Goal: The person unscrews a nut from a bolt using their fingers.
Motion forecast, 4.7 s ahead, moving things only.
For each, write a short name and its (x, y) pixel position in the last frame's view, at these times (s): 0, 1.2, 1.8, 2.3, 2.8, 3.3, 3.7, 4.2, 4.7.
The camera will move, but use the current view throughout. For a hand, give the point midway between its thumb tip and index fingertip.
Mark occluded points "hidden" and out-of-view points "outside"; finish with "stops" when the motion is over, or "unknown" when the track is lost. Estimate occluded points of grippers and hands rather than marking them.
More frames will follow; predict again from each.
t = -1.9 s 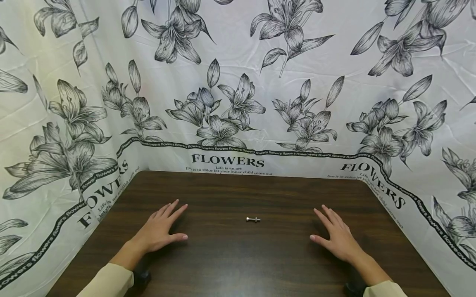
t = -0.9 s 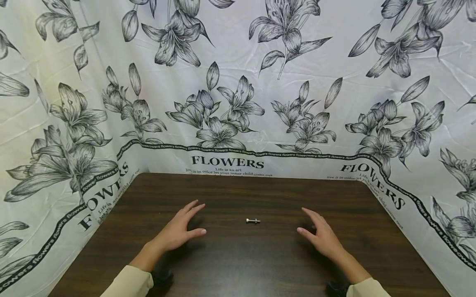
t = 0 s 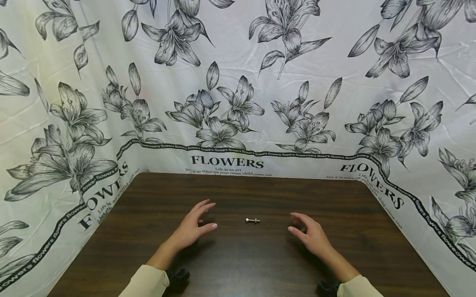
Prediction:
left hand: (210, 215) (230, 216) (236, 215) (244, 218) (244, 220) (244, 222) (244, 223) (244, 220) (244, 214)
right hand: (286, 223) (272, 224) (263, 221) (257, 221) (255, 223) (255, 223) (255, 223) (255, 221) (256, 215)

